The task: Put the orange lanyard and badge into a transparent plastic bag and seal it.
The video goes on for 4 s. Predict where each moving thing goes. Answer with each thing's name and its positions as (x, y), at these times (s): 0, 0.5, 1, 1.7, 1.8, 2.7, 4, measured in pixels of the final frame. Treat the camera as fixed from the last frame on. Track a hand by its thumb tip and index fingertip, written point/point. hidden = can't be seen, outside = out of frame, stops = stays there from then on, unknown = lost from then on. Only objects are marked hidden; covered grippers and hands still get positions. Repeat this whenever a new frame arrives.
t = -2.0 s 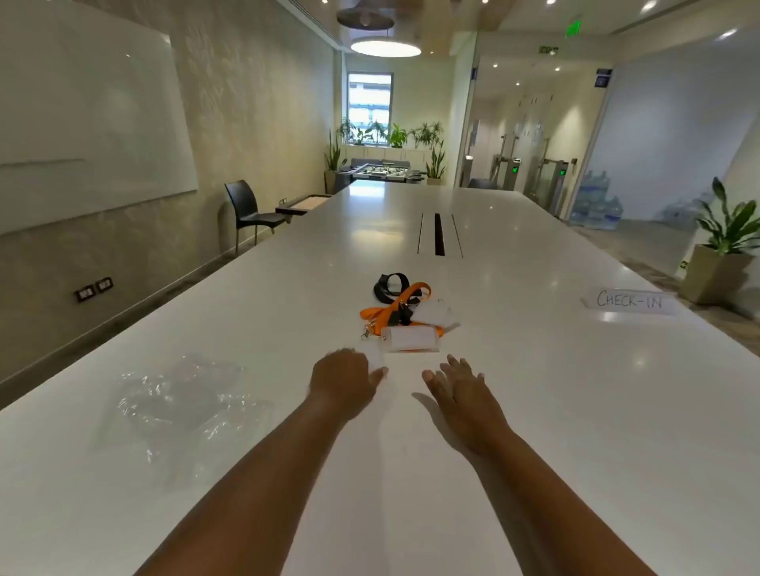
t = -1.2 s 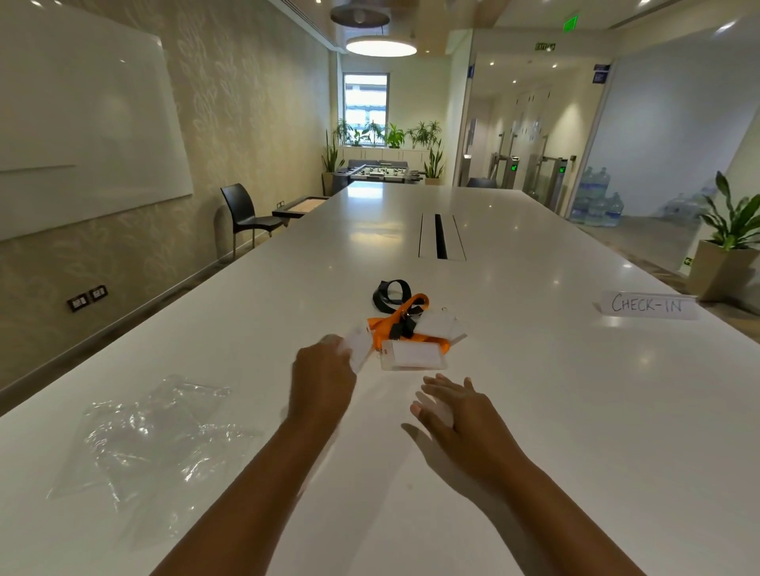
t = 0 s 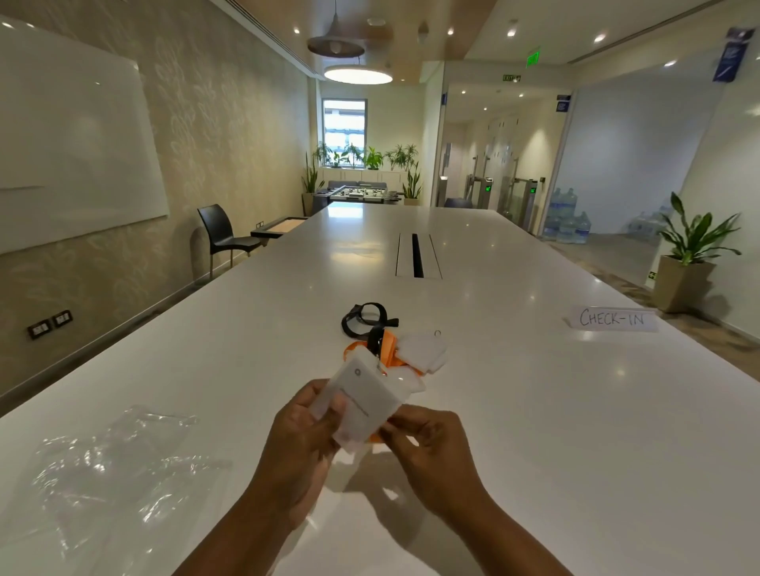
badge with orange lanyard: (359, 400) (326, 388) (396, 474) (315, 382) (334, 394) (384, 460) (369, 455)
left hand: (341, 392)/(349, 382) (323, 381)/(310, 382) (394, 454)/(391, 449) (306, 375)/(300, 380) (325, 381)/(316, 390) (370, 420)/(372, 432) (364, 413)/(360, 421)
right hand: (375, 419)/(362, 406) (337, 455)/(322, 459) (425, 389)/(405, 399) (347, 458)/(336, 462) (350, 448)/(339, 453) (401, 396)/(398, 431) (369, 435)/(368, 418)

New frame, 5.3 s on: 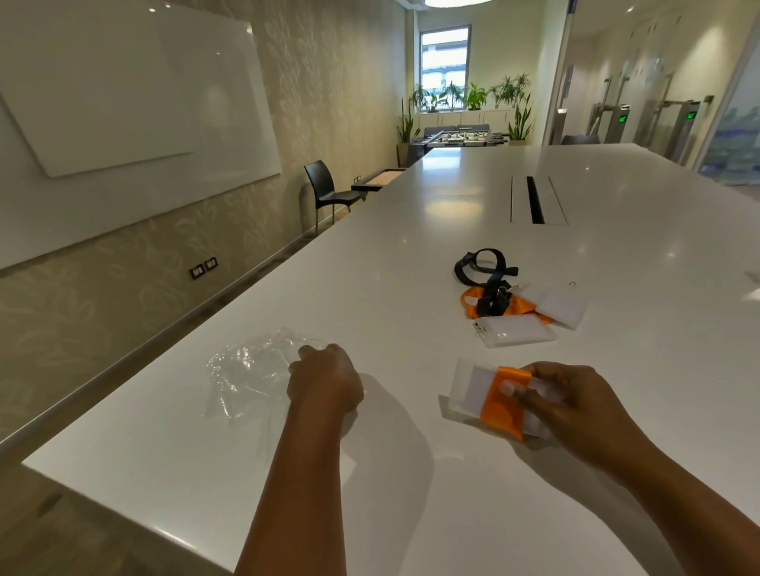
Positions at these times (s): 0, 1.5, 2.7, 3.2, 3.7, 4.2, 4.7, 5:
badge with orange lanyard: (503, 399) (508, 378) (553, 336) (527, 345) (508, 347) (507, 358) (519, 359) (528, 346)
transparent plastic bag: (297, 386) (507, 362) (530, 337) (509, 341) (467, 334) (479, 329) (512, 306) (528, 289)
left hand: (340, 388)/(326, 361) (420, 313)/(419, 307) (487, 355)/(485, 351) (496, 341)/(480, 325) (456, 336)/(432, 289) (464, 327)/(444, 286) (516, 342)/(497, 313) (540, 356)/(509, 296)
right hand: (511, 383)/(511, 397) (512, 359)/(506, 376) (541, 348)/(548, 341) (522, 357)/(523, 350) (518, 369)/(516, 354) (508, 382)/(524, 359) (512, 372)/(533, 319) (518, 357)/(533, 314)

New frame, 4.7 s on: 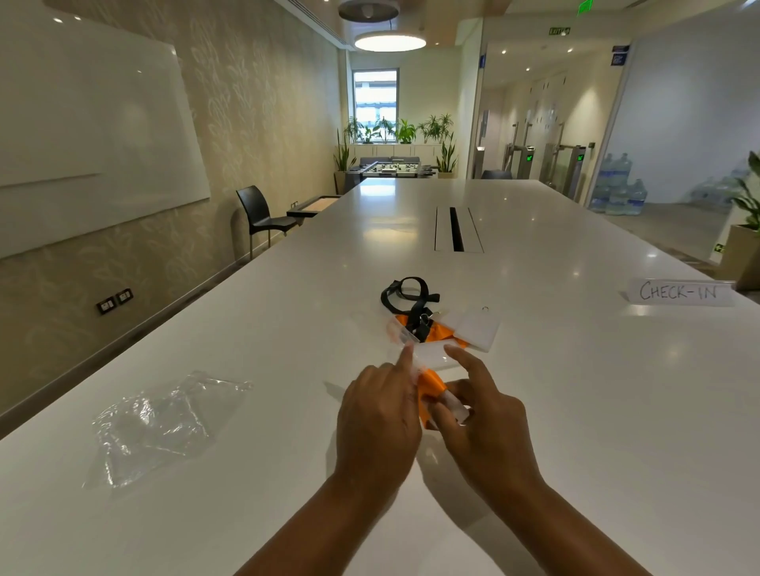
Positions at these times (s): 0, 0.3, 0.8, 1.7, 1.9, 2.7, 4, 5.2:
badge with orange lanyard: (430, 388) (436, 377) (431, 378) (441, 375) (436, 371) (420, 374) (401, 357) (402, 362)
transparent plastic bag: (406, 344) (414, 329) (419, 332) (431, 331) (430, 330) (422, 331) (397, 336) (405, 344)
left hand: (422, 373)/(408, 345) (443, 386)/(415, 329) (407, 367)/(406, 355) (434, 391)/(425, 375) (427, 385)/(419, 373) (407, 371)/(404, 366) (410, 369)/(401, 366) (399, 363)/(390, 354)
right hand: (425, 401)/(441, 348) (428, 387)/(437, 346) (434, 384)/(449, 349) (452, 372)/(466, 349) (447, 376)/(455, 351) (456, 373)/(453, 354) (417, 409)/(416, 377) (416, 401)/(422, 395)

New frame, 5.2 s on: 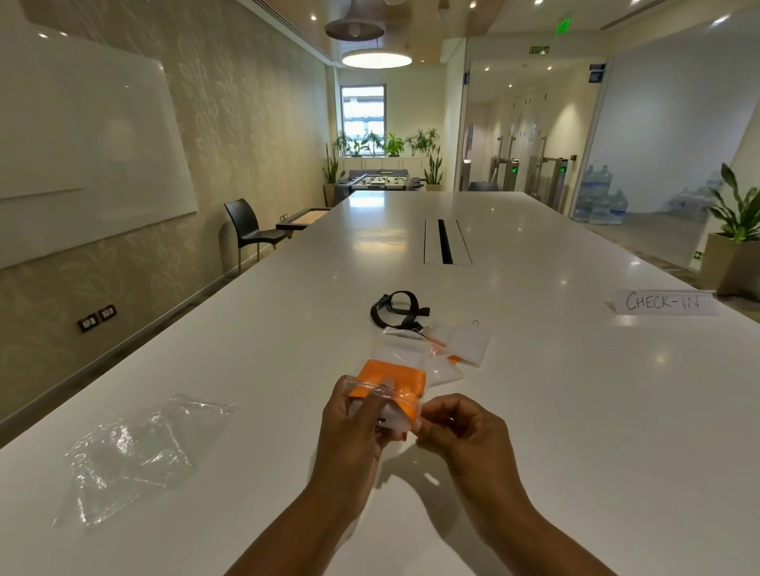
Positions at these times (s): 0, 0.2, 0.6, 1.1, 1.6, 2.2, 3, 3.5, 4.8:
badge with orange lanyard: (392, 382) (392, 376) (412, 374) (377, 409) (386, 382) (364, 385) (373, 380) (403, 394) (412, 393)
transparent plastic bag: (395, 363) (395, 356) (406, 348) (356, 394) (376, 373) (355, 380) (365, 378) (403, 395) (412, 398)
left hand: (389, 383)/(380, 374) (389, 383)/(377, 371) (427, 399)/(386, 365) (375, 372)/(402, 380) (411, 405)/(433, 401) (409, 396)/(425, 374) (423, 433)/(430, 393) (421, 423)/(432, 411) (380, 398)/(387, 389)
right hand: (407, 422)/(413, 417) (419, 417)/(423, 395) (425, 404)/(454, 358) (390, 445)/(405, 396) (398, 437)/(399, 391) (420, 438)/(408, 380) (444, 407)/(432, 390) (458, 400)/(443, 386) (444, 410)/(438, 386)

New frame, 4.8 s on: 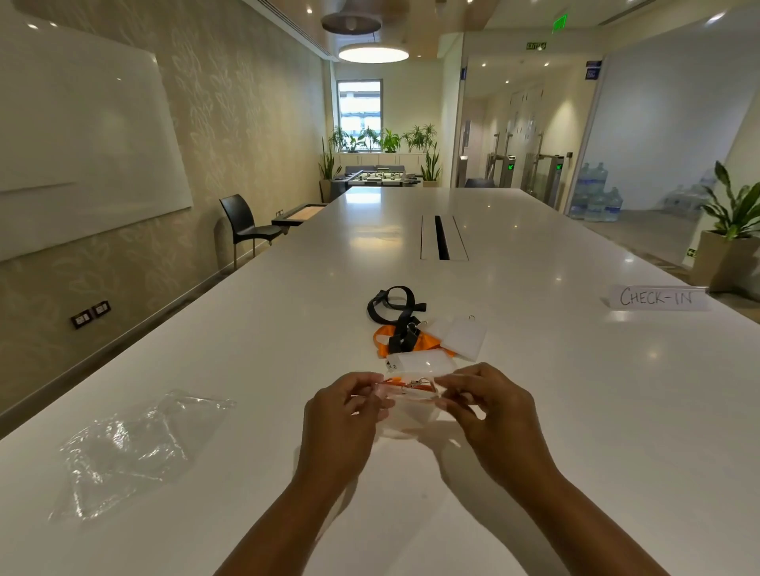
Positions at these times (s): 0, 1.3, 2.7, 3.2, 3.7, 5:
badge with orange lanyard: (408, 387) (415, 407) (410, 417) (408, 419) (401, 415) (463, 436)
transparent plastic bag: (408, 392) (408, 411) (406, 419) (408, 423) (409, 420) (478, 439)
left hand: (377, 392)/(384, 383) (380, 387)/(388, 383) (379, 392)/(382, 385) (391, 390)/(389, 387) (385, 402)/(390, 395) (310, 382)/(288, 370)
right hand: (441, 404)/(435, 380) (455, 390)/(452, 376) (442, 392)/(441, 392) (439, 399)/(436, 395) (434, 409)/(432, 406) (479, 408)/(493, 387)

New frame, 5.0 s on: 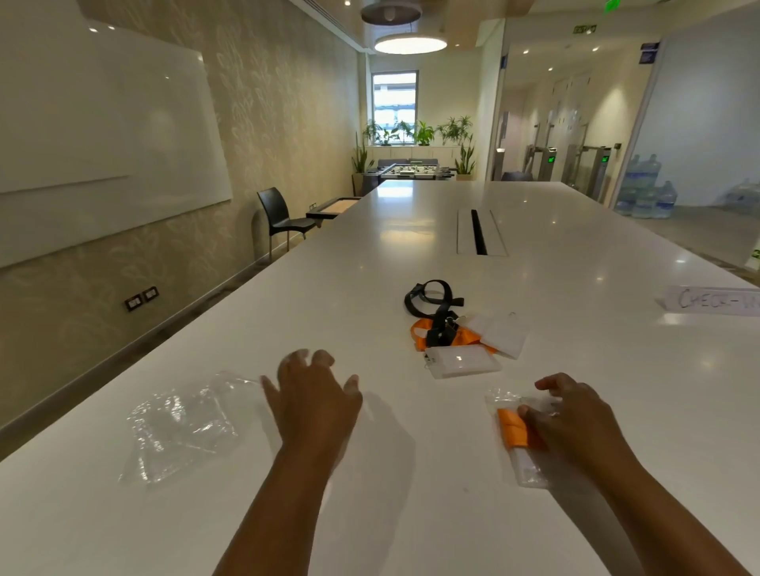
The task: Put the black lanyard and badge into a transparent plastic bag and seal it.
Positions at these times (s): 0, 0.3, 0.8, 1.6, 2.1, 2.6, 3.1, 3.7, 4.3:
badge with orange lanyard: (522, 431) (510, 435) (544, 430) (544, 430) (544, 430) (544, 430) (544, 430) hidden hidden
badge with black lanyard: (462, 361) (462, 361) (446, 360) (477, 359) (483, 408) (433, 376) (482, 426) (445, 393) (455, 387)
left hand: (351, 371)/(330, 358) (288, 397)/(259, 390) (355, 365)/(348, 357) (448, 379)/(434, 370) (464, 413)/(475, 407) (409, 372)/(410, 386) (443, 404)/(453, 411) (416, 389)/(423, 387) (432, 388)/(434, 383)
right hand: (521, 407)/(537, 386) (514, 410)/(527, 392) (458, 379)/(437, 345) (474, 345)/(478, 329) (509, 339)/(464, 329) (454, 409)/(461, 435) (519, 352)/(480, 364) (466, 394)/(459, 378) (467, 390)/(472, 388)

